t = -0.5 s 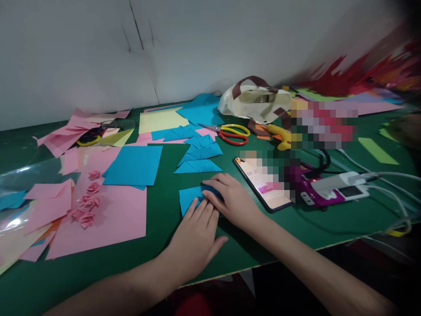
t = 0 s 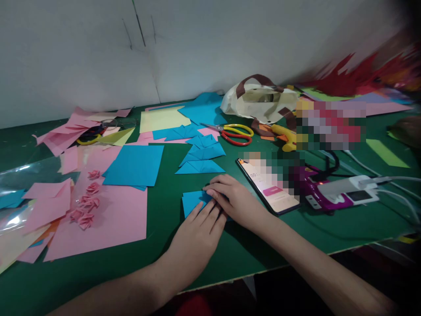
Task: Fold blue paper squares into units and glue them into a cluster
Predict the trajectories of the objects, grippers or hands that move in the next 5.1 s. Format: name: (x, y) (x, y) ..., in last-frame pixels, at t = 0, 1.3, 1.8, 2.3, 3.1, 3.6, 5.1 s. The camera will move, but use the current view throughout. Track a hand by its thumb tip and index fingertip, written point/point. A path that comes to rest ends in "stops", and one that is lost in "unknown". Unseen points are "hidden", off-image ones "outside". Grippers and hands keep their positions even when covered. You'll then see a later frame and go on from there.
folded blue paper sheet: (204, 205) (203, 198) (203, 199) (201, 200) (199, 193) (203, 206) (201, 192)
left hand: (213, 228)/(225, 214) (196, 191)/(195, 180) (193, 191)/(193, 182) (191, 189)/(194, 182) (182, 180)/(183, 174) (195, 195)/(194, 199) (181, 187)/(182, 196)
right hand: (209, 190)/(202, 193) (208, 185)/(194, 183) (207, 186)/(194, 185) (206, 187)/(199, 187) (214, 179)/(211, 179) (207, 190)/(202, 192) (191, 202)/(192, 201)

